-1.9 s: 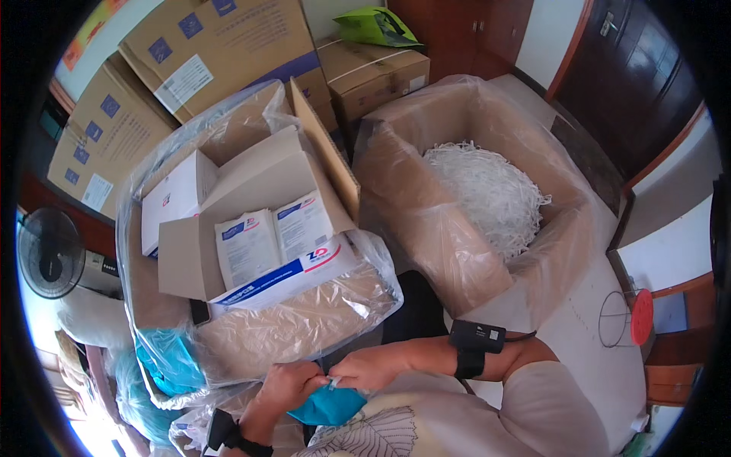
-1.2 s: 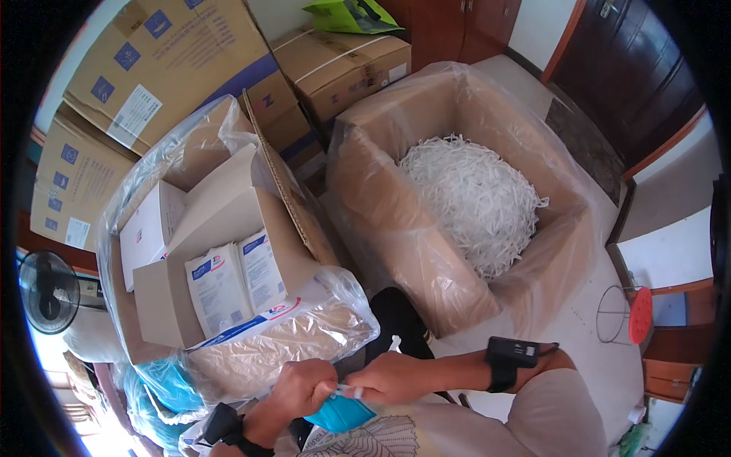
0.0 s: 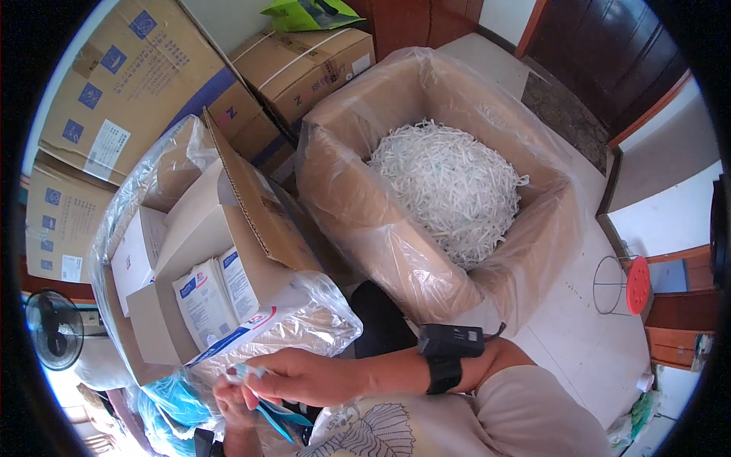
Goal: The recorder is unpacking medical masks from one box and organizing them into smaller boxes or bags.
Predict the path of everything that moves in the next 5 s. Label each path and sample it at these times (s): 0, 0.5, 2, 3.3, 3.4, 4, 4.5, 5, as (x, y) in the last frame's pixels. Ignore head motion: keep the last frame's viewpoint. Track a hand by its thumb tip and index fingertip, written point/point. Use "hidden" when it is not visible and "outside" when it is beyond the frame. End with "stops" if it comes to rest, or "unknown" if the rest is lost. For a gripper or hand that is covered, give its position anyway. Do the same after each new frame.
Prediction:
teal folded masks: (278, 419) hidden (278, 404) (273, 400) hidden hidden hidden hidden
bunch of white elastic straps: (247, 371) (277, 444) hidden hidden hidden hidden hidden hidden
left hand: (220, 386)/(239, 373) (291, 444)/(271, 440) (241, 382)/(259, 394) (237, 381)/(251, 390) (247, 378)/(259, 389) (248, 376)/(260, 387) (252, 380)/(264, 390) (255, 382)/(267, 392)
right hand: (250, 384)/(259, 403) outside/(310, 451) (399, 202)/(398, 198) (409, 209)/(409, 210) (405, 198)/(406, 199) (391, 191)/(392, 194) stops

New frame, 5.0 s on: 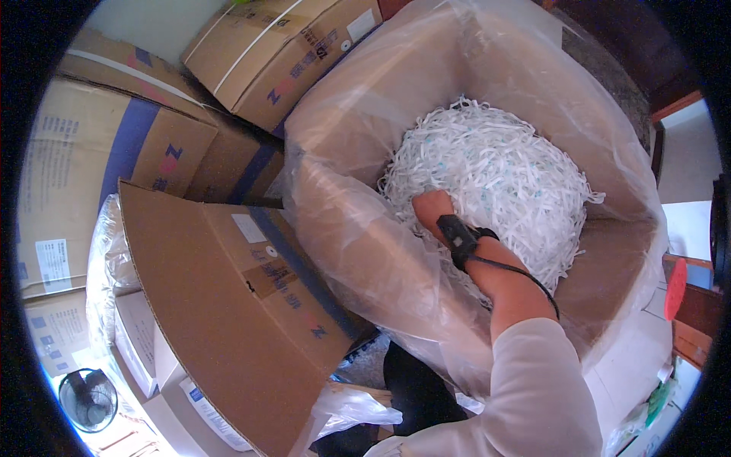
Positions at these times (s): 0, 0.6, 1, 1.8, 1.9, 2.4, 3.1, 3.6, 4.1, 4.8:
left hand: (290, 451)/(303, 454) (297, 453)/(308, 454) (299, 456)/outside outside outside outside outside outside outside outside
right hand: (423, 207)/(424, 208) (473, 185)/(466, 182) (451, 233)/(455, 227) (445, 208)/(446, 210) (447, 209)/(447, 211) (450, 259)/(454, 257) (531, 250)/(521, 239) (385, 430)/(388, 441) (372, 414)/(375, 410) outside/(333, 454)

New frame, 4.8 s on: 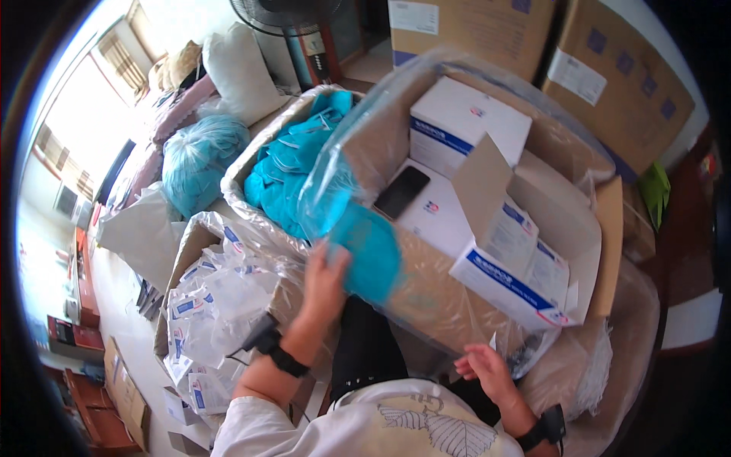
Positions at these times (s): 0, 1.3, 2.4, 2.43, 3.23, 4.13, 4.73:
white and blue mask packet: (511, 238) (504, 241) (452, 351) (448, 356) (410, 384) (416, 335) (407, 339)
left hand: (344, 253)/(341, 245) (413, 302)/(418, 309) (474, 342)/(477, 329) (470, 348)/(471, 335) (437, 343)/(435, 345) (417, 299)/(416, 296) (404, 307)/(404, 305)
right hand: (472, 358)/(467, 351) (531, 225)/(536, 229) (505, 351)/(521, 318) (496, 353)/(509, 325) (446, 363)/(449, 360) (446, 360)/(445, 351) (433, 341)/(440, 333)

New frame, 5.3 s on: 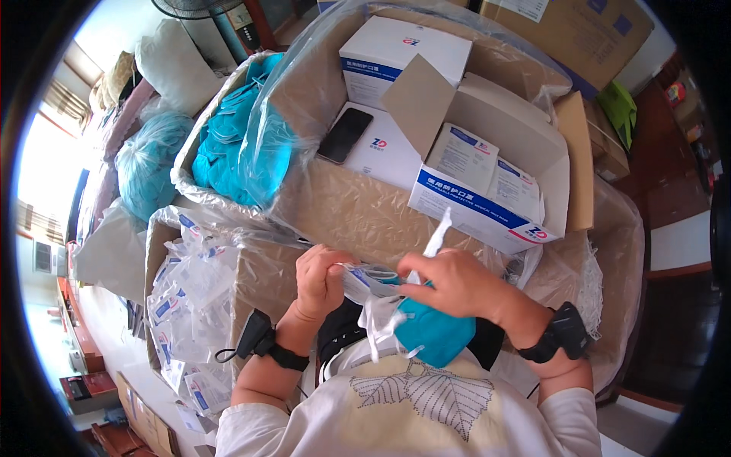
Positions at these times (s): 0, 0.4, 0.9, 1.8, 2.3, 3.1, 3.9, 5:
white and blue mask packet: (368, 286) (355, 287) (211, 290) (230, 302) hidden hidden hidden hidden
teal folded masks with white straps: (434, 328) (403, 254) (487, 182) (452, 226) (434, 252) (417, 304) (392, 306) (413, 273)
left hand: (343, 261)/(347, 262) (303, 248)/(310, 249) (207, 295)/(205, 294) (239, 318)/(243, 320) (193, 303)/(197, 313) (387, 285)/(390, 242) (354, 287)/(379, 289) (363, 282)/(367, 269)
right hand: (407, 287)/(410, 274) (448, 240)/(443, 239) (519, 203)/(510, 183) (486, 227)/(477, 221) (489, 253)/(473, 242) (455, 297)/(437, 294) (443, 300)/(429, 296) (441, 278)/(442, 251)

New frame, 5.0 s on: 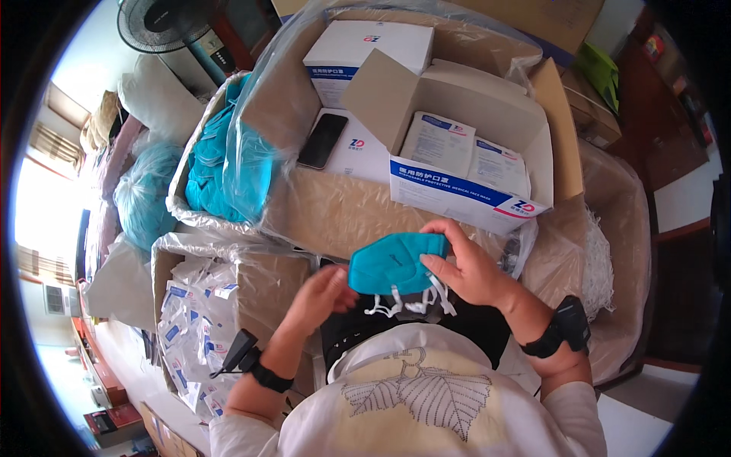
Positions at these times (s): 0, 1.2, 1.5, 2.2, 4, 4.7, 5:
teal folded masks with white straps: (395, 264) (396, 269) (400, 263) (293, 241) (302, 228) (268, 232) (280, 233)
left hand: (352, 279)/(357, 267) (407, 233)/(390, 228) (411, 223)/(392, 221) (293, 184)/(289, 187) (268, 144)/(294, 156) (222, 166)/(245, 174) (230, 153)/(259, 168)
right hand: (424, 266)/(423, 238) (414, 260)/(416, 244) (407, 259)/(410, 237) (443, 269)/(438, 281) (369, 268)/(350, 300) (385, 283)/(381, 293) (371, 276)/(367, 281)

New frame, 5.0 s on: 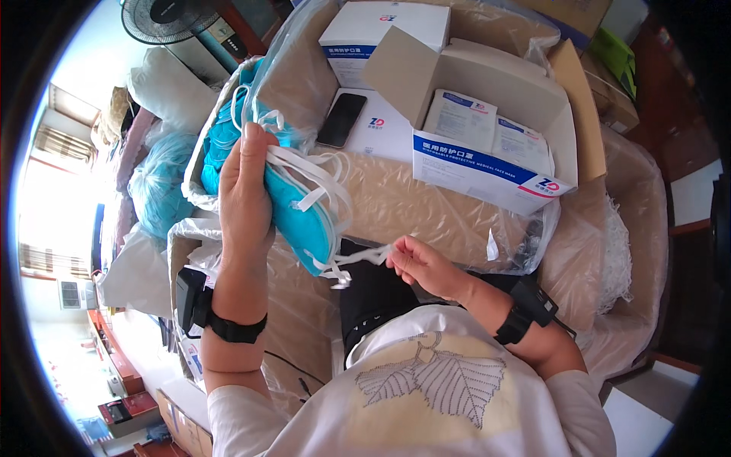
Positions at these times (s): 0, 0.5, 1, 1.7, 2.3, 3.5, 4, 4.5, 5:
teal folded masks with white straps: (299, 211) (301, 198) (276, 209) (374, 321) (325, 334) (369, 262) (373, 283) (399, 256) (392, 303)
left hand: (246, 128)/(277, 143) (257, 120)/(283, 131) (239, 153)/(258, 160) (418, 300)/(412, 295) (358, 310)/(352, 315) (353, 196)/(367, 202) (381, 212)/(383, 211) (397, 262)/(404, 232) (387, 283)/(396, 273)
right hand: (393, 256)/(389, 262) (380, 296)/(378, 309) (386, 304)/(387, 323) (415, 285)/(422, 286) (511, 317)/(511, 326) (381, 274)/(382, 245) (394, 259)/(392, 277) (411, 256)/(416, 262) (440, 277)/(446, 274)

